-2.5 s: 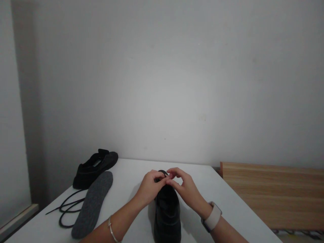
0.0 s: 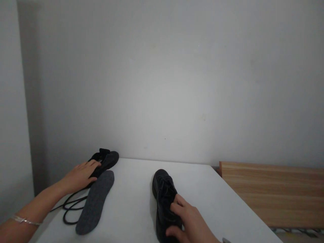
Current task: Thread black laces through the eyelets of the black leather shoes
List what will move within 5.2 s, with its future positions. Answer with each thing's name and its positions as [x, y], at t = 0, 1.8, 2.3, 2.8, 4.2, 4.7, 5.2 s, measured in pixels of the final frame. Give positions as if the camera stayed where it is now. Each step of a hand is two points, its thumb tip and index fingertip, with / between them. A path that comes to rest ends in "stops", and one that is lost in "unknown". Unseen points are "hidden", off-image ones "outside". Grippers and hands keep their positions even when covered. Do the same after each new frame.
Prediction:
black leather shoe: [166, 204] [213, 176] stops
black leather shoe: hidden hidden [152, 188] [152, 185] [158, 203] stops
gray felt insole: [95, 202] [95, 202] [91, 194] [116, 201] hidden hidden hidden
right hand: [171, 233]/[170, 221] [102, 222]/[109, 202] [73, 240]/[79, 225] [139, 219]/[127, 215] [159, 190]/[159, 187] [154, 191]/[154, 190] [152, 188]/[152, 189]

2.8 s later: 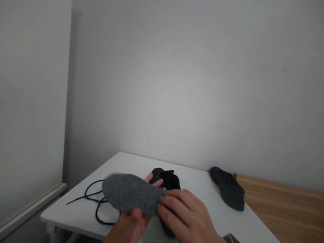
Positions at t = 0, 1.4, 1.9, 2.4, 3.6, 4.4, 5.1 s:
black leather shoe: [168, 186] [172, 205] [171, 206] [172, 205] [171, 209] [174, 209] [180, 201]
black shoelace: [96, 201] [96, 201] [96, 201] [96, 201] [96, 201] [96, 201] [104, 200]
left hand: [160, 204]/[160, 191] [166, 190]/[166, 171] [164, 191]/[167, 170] [163, 191]/[167, 170] [160, 191]/[171, 172] [171, 175]/[172, 186] [89, 193]/[89, 189]
right hand: [162, 217]/[151, 210] [174, 192]/[173, 189] [166, 192]/[166, 191] [164, 188]/[164, 190] unknown

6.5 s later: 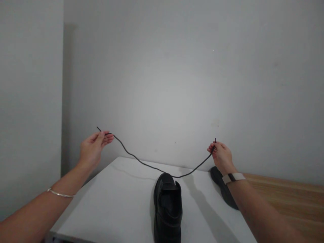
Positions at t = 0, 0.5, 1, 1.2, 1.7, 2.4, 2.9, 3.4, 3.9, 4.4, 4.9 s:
black leather shoe: [168, 208] [168, 208] [168, 208] [168, 208] [168, 208] [168, 208] [168, 208] [170, 200] [170, 205] [169, 207] [170, 208]
black shoelace: [161, 171] [152, 191] [184, 194] [184, 194] [173, 180] [152, 189] [155, 186] [171, 171] [183, 162] [186, 155] [185, 151]
left hand: [105, 131]/[109, 134] [152, 168]/[152, 167] [160, 184]/[159, 185] [160, 183]/[160, 184] [161, 180]/[163, 180] [163, 179]/[165, 181] [174, 168]/[172, 166] [166, 180]/[164, 178] [175, 168]/[171, 171] [176, 194]/[175, 181] [178, 192]/[177, 179]
right hand: [212, 142]/[215, 143] [184, 175]/[184, 177] [176, 184]/[178, 186] [176, 183]/[178, 186] [177, 181]/[173, 183] [174, 177]/[172, 178] [171, 169]/[170, 168] [174, 164]/[175, 164] [197, 132]/[198, 132] [191, 122]/[193, 121] [191, 123]/[190, 121]

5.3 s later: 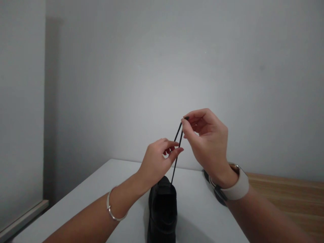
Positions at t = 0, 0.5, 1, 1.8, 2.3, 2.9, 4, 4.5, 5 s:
black shoelace: [175, 161] [168, 174] [170, 183] [171, 185] [171, 185] [171, 185] [171, 185] [170, 185] [166, 181]
left hand: [181, 149]/[180, 151] [155, 128]/[159, 129] [116, 155]/[119, 156] [151, 188]/[155, 191] [153, 187]/[155, 191] [153, 187]/[158, 189] [153, 189]/[159, 189] [161, 189]/[162, 191] [159, 191]/[161, 190]
right hand: [184, 123]/[185, 121] [209, 126]/[212, 127] [222, 169]/[222, 169] [174, 188]/[174, 190] [176, 188]/[174, 191] [178, 189]/[175, 192] [174, 188]/[174, 190] [179, 190]/[171, 181] [173, 185]/[169, 187]

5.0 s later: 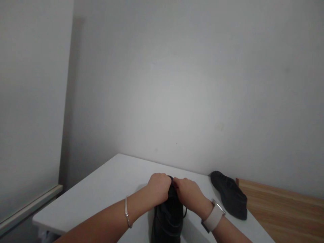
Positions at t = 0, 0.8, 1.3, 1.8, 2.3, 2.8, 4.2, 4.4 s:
black shoelace: [173, 181] [172, 181] [180, 186] [177, 187] [181, 193] [189, 201] [180, 191] [180, 192]
left hand: [165, 190]/[166, 189] [172, 172]/[173, 175] [162, 136]/[161, 137] [169, 186]/[161, 194] [172, 186]/[164, 194] [175, 165]/[173, 172] [150, 171]/[153, 172] [156, 182]/[158, 183]
right hand: [179, 186]/[175, 187] [176, 176]/[173, 177] [206, 139]/[209, 141] [180, 188]/[185, 199] [186, 195]/[191, 207] [190, 166]/[187, 164] [190, 193]/[189, 195] [185, 196]/[185, 198]

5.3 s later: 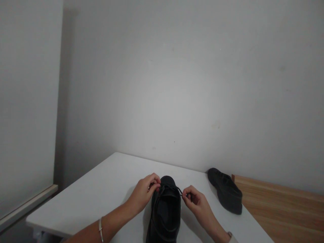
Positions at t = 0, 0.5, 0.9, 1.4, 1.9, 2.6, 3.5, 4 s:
black shoelace: [177, 188] [177, 189] [177, 189] [177, 188] [175, 188] [180, 180] [150, 197] [150, 202]
left hand: [159, 185]/[160, 186] [159, 186]/[160, 189] [160, 188]/[161, 192] [161, 188]/[164, 189] [163, 191]/[168, 193] [173, 154]/[171, 155] [168, 186]/[161, 190] [166, 187]/[160, 192]
right hand: [182, 196]/[183, 198] [182, 195]/[183, 198] [183, 194]/[183, 196] [181, 193]/[179, 195] [179, 192]/[173, 188] [184, 155]/[182, 158] [176, 188]/[181, 196] [180, 190]/[186, 197]

